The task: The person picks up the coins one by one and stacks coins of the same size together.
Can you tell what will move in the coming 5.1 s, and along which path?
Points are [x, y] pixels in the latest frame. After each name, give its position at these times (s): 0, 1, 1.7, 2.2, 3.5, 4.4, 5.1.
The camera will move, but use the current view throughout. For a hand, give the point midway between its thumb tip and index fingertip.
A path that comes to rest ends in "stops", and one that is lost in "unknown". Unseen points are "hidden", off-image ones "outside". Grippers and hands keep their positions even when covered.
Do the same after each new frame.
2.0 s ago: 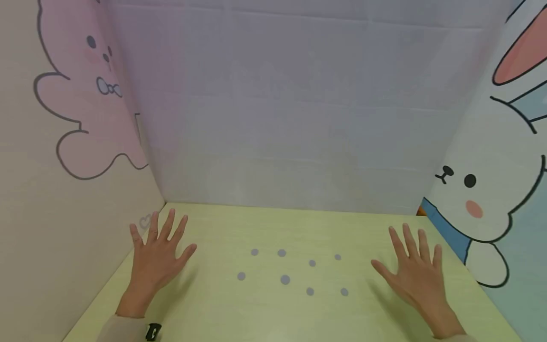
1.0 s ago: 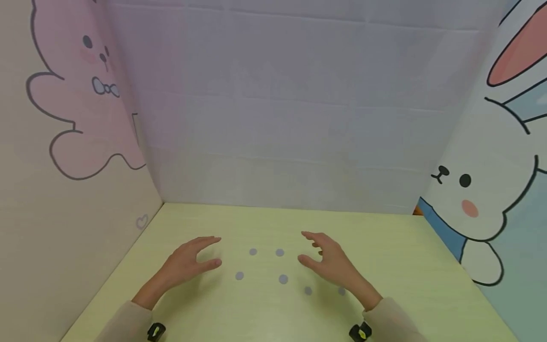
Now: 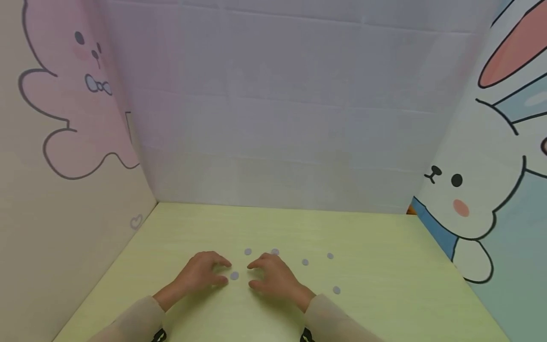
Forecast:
silver coin: [248, 252] [248, 252] [248, 252] [248, 252] [248, 252] [246, 254] [245, 262]
right hand: [248, 276] [236, 276] [233, 273] [232, 270] [247, 252] [245, 254] [245, 262]

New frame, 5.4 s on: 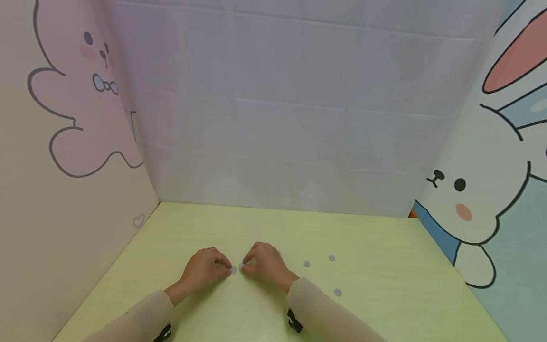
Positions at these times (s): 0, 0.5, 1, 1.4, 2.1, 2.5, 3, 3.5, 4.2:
right hand: [241, 266] [236, 269] [234, 270] [232, 270] [234, 271] [233, 271] [234, 270] [236, 269] [268, 253]

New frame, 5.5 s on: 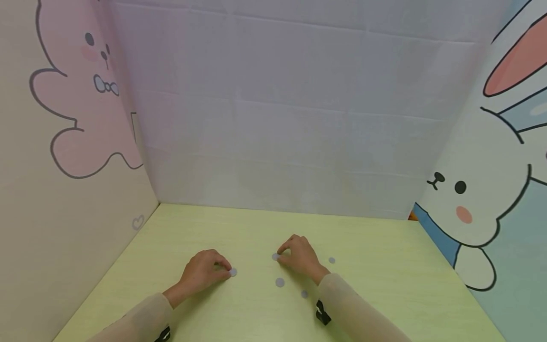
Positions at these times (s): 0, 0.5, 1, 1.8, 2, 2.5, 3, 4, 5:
large silver coin: [276, 256] [274, 258] [272, 263] [267, 272] stops
left hand: [229, 274] [229, 273] [230, 273] [230, 274] [230, 274] [234, 270] [252, 271] [263, 273] [263, 274]
right hand: [276, 258] [275, 259] [272, 263] [267, 272] [266, 273] [265, 274] [266, 273] [267, 273] [284, 281]

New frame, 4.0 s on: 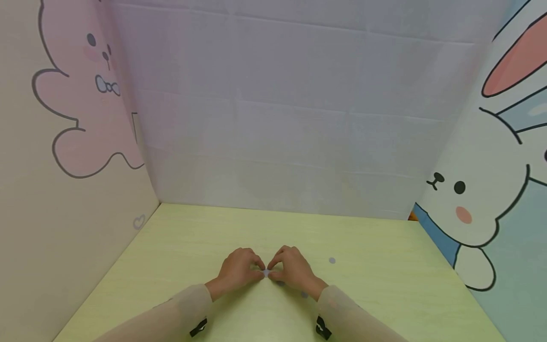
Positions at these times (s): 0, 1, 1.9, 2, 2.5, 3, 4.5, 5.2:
large silver coin: [280, 283] [280, 283] [281, 281] [281, 281] [280, 280] [278, 279] [267, 272] [267, 272]
right hand: [267, 273] [283, 281] [280, 282] [280, 282] [279, 281] [277, 278] [267, 272] [267, 272]

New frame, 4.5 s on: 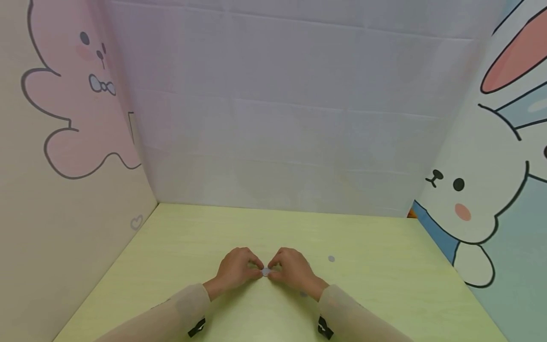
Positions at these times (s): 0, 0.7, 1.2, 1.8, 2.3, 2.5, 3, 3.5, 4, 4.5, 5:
small silver coin: [303, 294] [303, 294] [303, 294] [303, 294] [303, 294] [303, 294] [303, 294] [303, 291] [299, 282] [296, 275] [295, 274]
right hand: [266, 272] [266, 272] [267, 273] [283, 267] [302, 279] [306, 285] [307, 292] [302, 292] [296, 282] [294, 276] [293, 274]

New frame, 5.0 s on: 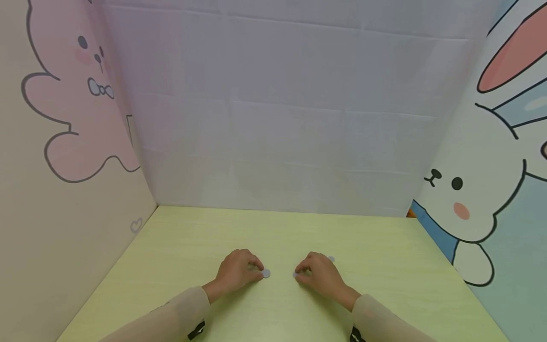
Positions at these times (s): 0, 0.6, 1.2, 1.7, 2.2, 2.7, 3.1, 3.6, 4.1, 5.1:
small silver coin: [306, 266] [306, 266] [306, 266] [306, 266] [306, 266] [306, 266] [306, 265] [306, 267] [298, 273] [295, 275]
left hand: [262, 275] [273, 272] [287, 276] [291, 276] stops
right hand: [293, 275] [294, 276] [295, 275] [295, 276] [297, 274] [306, 266] [304, 266] [305, 268] [299, 273] [294, 275]

